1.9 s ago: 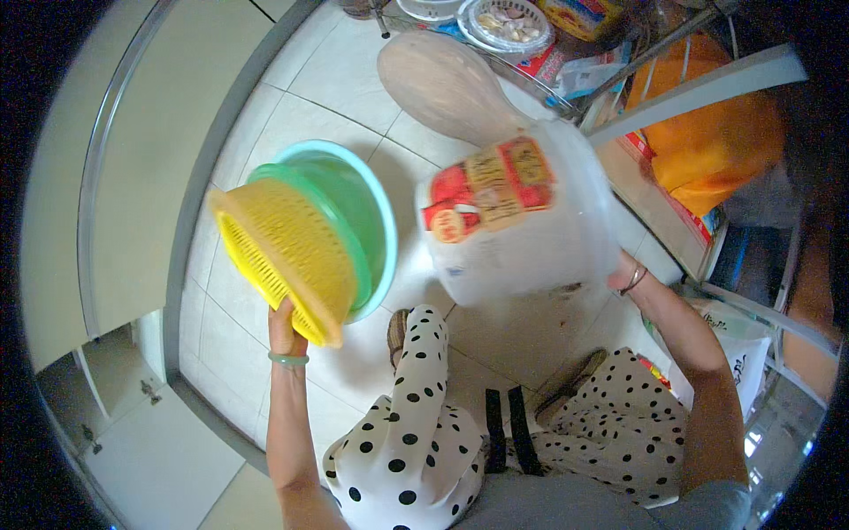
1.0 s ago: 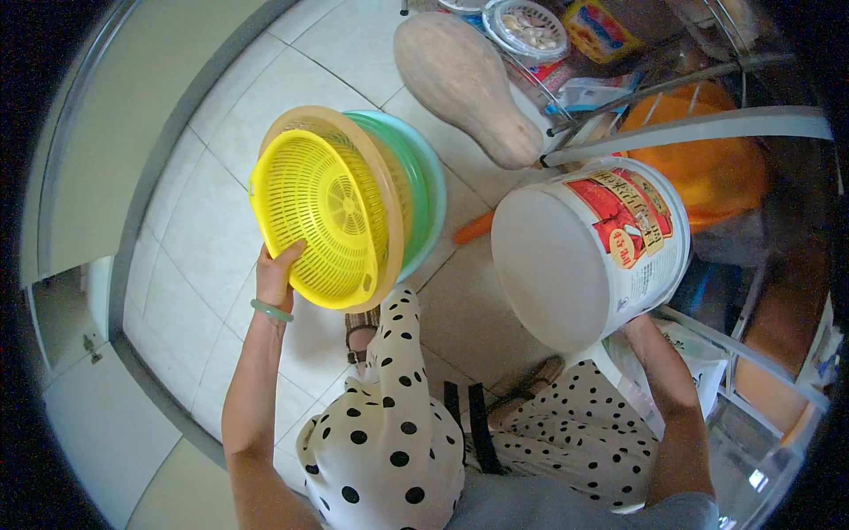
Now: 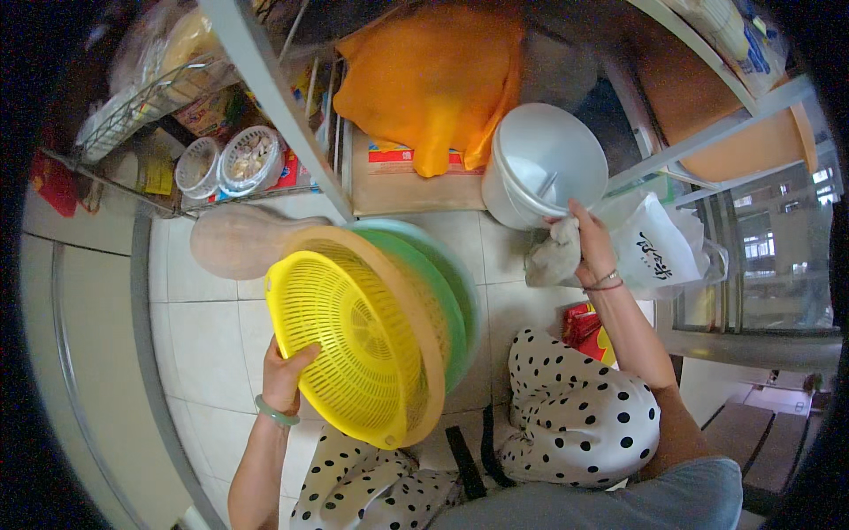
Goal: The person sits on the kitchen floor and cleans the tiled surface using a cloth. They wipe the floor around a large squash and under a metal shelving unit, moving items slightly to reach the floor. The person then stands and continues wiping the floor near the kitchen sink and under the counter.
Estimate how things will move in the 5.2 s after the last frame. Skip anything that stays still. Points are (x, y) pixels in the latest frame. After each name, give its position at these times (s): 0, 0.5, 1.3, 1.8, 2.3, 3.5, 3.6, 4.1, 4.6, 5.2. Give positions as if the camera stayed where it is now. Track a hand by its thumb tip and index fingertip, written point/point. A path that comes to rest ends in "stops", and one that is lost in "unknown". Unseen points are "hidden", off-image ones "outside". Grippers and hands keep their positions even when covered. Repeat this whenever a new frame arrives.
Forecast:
stack of plastic colanders and basins: (371, 331) (421, 292) (569, 108) (582, 117) (586, 121) (578, 135) stops
white plastic bucket with red label: (544, 166) (543, 141) (530, 165) (521, 180) stops
grey cleaning cloth: (553, 254) (543, 223) (576, 242) (581, 238) (571, 261) (468, 301) (464, 300) (504, 294) (497, 359) (474, 304)
small clear plastic bag of food: hidden hidden (425, 283) (425, 283) (425, 283) (393, 262) (401, 258) (469, 187) stops
carrot: (357, 297) (357, 297) (357, 297) (357, 297) (357, 297) (357, 297) (357, 297) (357, 297) (357, 297) (364, 276)
left hand: (316, 347)/(308, 328) (356, 312)/(348, 290) (504, 101)/(495, 106) (541, 77)/(540, 92) (538, 89)/(505, 98) (366, 275)/(378, 254) (381, 269)/(388, 250) (483, 205)/(465, 188) (462, 201)/(460, 173) (366, 310)/(346, 302)
right hand: (572, 202)/(557, 211) (567, 170)/(554, 175) (604, 190)/(596, 176) (611, 187)/(602, 175) (609, 207)/(588, 201) (449, 272)/(429, 261) (449, 276)/(429, 265) (502, 256)/(484, 257) (483, 347)/(471, 348) (473, 287)/(460, 281)

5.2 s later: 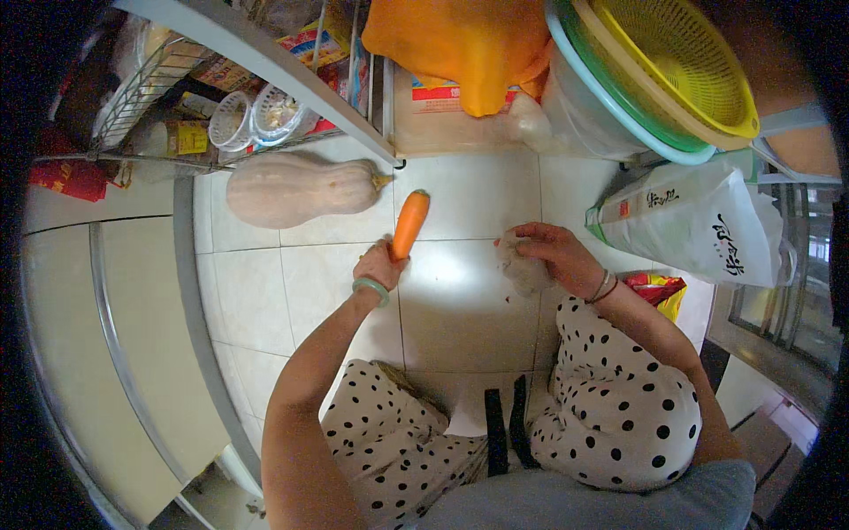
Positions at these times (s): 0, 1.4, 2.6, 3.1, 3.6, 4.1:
grey cleaning cloth: (523, 265) (526, 278) (669, 351) (657, 323) (627, 267) hidden
carrot: (410, 223) (408, 118) stops
red and yellow packet: (655, 293) (655, 293) (655, 293) (640, 305) (605, 256) (660, 198)
left hand: (411, 258)/(391, 248) (425, 156)/(412, 161) (568, 262)/(566, 266) (610, 305)/(598, 239) (570, 276)/(570, 213) (636, 238)/(647, 191)
right hand: (523, 247)/(510, 237) (517, 246)/(502, 247) (666, 331)/(689, 314) (645, 329)/(654, 312) (618, 251)/(637, 219) (588, 271)/(621, 230)

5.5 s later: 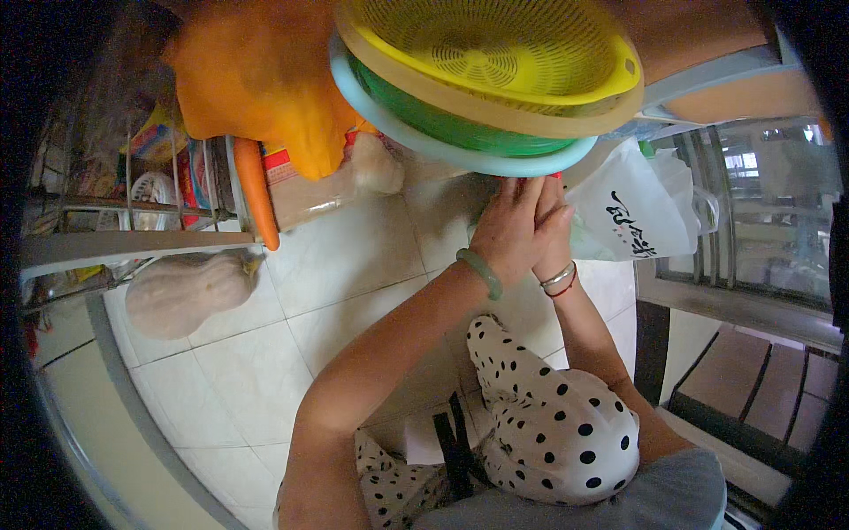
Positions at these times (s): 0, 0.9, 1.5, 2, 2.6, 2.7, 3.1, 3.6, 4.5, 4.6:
grey cleaning cloth: hidden (470, 268) (338, 355) (348, 232) (315, 267) (321, 285) (433, 214) (331, 287) (279, 342) (260, 361)
red and yellow packet: (556, 176) (521, 155) stops
left hand: (563, 215)/(542, 150) (471, 240)/(470, 224) (322, 330)/(321, 301) (315, 295)/(316, 281) (283, 288)/(284, 275) (286, 289)/(286, 276) (292, 291)/(292, 279) (282, 289)/(281, 279) (258, 334)/(258, 319) (246, 354)/(241, 341)
right hand: (518, 196)/(536, 167) (475, 263)/(469, 230) (327, 346)/(321, 307) (355, 241)/(349, 210) (327, 282)/(298, 279) (341, 295)/(310, 292) (433, 217)/(435, 191) (354, 283)/(335, 264) (272, 335)/(263, 316) (248, 357)/(238, 335)

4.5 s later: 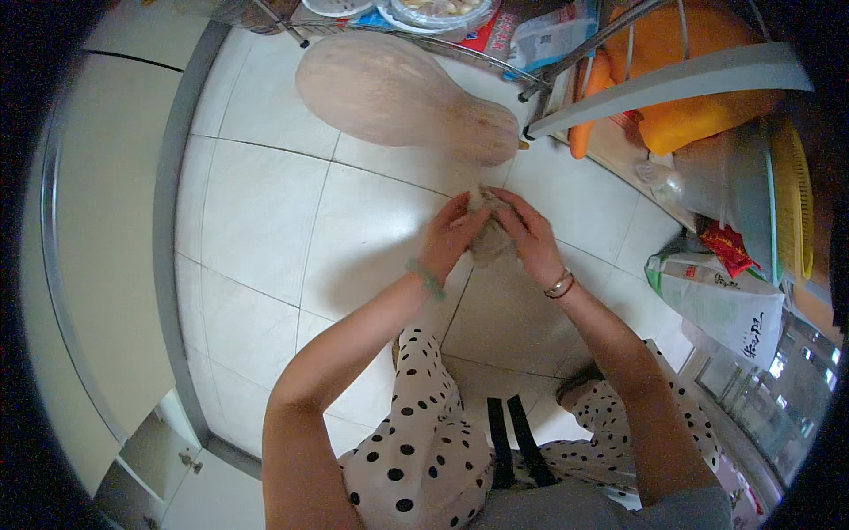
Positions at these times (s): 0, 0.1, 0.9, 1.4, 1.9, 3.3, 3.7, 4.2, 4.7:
grey cleaning cloth: (488, 232) (450, 235) (429, 204) (337, 191) (343, 158) (405, 118) (329, 249) (401, 261) (344, 227)
large tan squash: (398, 97) (398, 97) (398, 97) (398, 97) (398, 97) (431, 254) (442, 247) (418, 120) (420, 111)
left hand: (472, 207)/(465, 191) (433, 216)/(422, 197) (448, 240)/(444, 205) (335, 191)/(328, 163) (347, 173)/(347, 144) (438, 129)/(461, 106) (370, 270)/(388, 248) (425, 280)/(453, 259) (339, 221)/(347, 201)
right hand: (494, 221)/(491, 195) (455, 223)/(453, 192) (491, 241)/(487, 230) (553, 246)/(549, 239) (494, 214)/(501, 189) (508, 307)/(506, 248) (519, 306)/(527, 244) (493, 190)/(500, 121) (463, 214)/(464, 199)

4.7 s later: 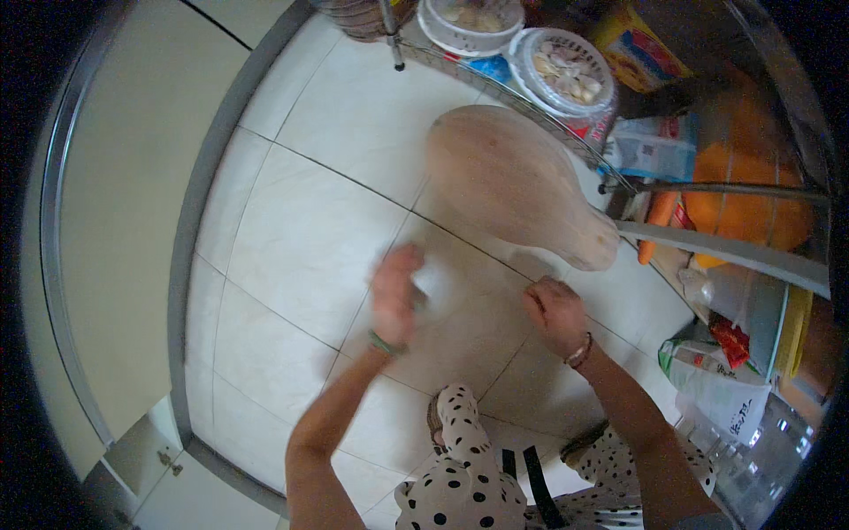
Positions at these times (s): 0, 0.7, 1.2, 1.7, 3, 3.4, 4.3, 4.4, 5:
grey cleaning cloth: (411, 285) (329, 78) (413, 149) (371, 307) (611, 250) (640, 272) (669, 303) (652, 313) (638, 276)
left hand: (408, 279)/(417, 257) (329, 55)/(329, 36) (396, 181)/(419, 155) (359, 325)/(366, 309) (604, 280)/(616, 249) (654, 299)/(659, 273) (649, 313)/(667, 310) (637, 324)/(655, 323) (620, 286)/(643, 284)
right hand: (532, 295)/(536, 281) (508, 271)/(513, 266) (504, 268)/(512, 255) (577, 304)/(574, 305) (616, 391)/(605, 392) (619, 396)/(608, 399) (631, 383)/(621, 383) (629, 385)/(618, 386) (640, 379)/(630, 379)

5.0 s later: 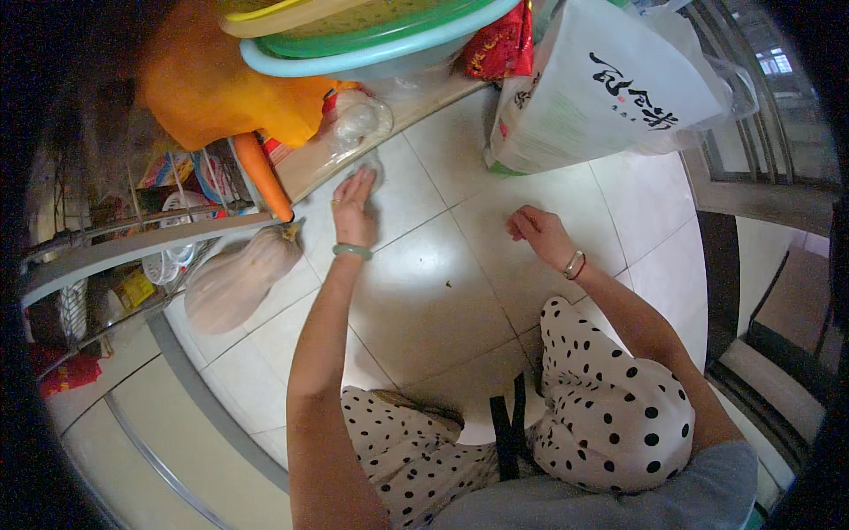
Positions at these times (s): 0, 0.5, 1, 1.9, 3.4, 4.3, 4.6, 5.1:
grey cleaning cloth: (367, 179) (452, 245) (442, 214) (434, 173) (423, 197) (453, 208) (443, 217) (467, 179)
left hand: (369, 205)/(379, 175) (448, 266)/(473, 248) (427, 232)/(430, 219) (369, 170)/(344, 144) (402, 179)/(410, 178) (446, 191)/(445, 178) (427, 178)/(426, 164) (438, 137)/(449, 126)
right hand: (518, 217)/(514, 227) (484, 240)/(480, 226) (441, 223)/(428, 198) (462, 190)/(452, 180) (450, 189)/(453, 188) (450, 202)/(449, 178) (448, 200)/(440, 199) (441, 133)/(433, 115)

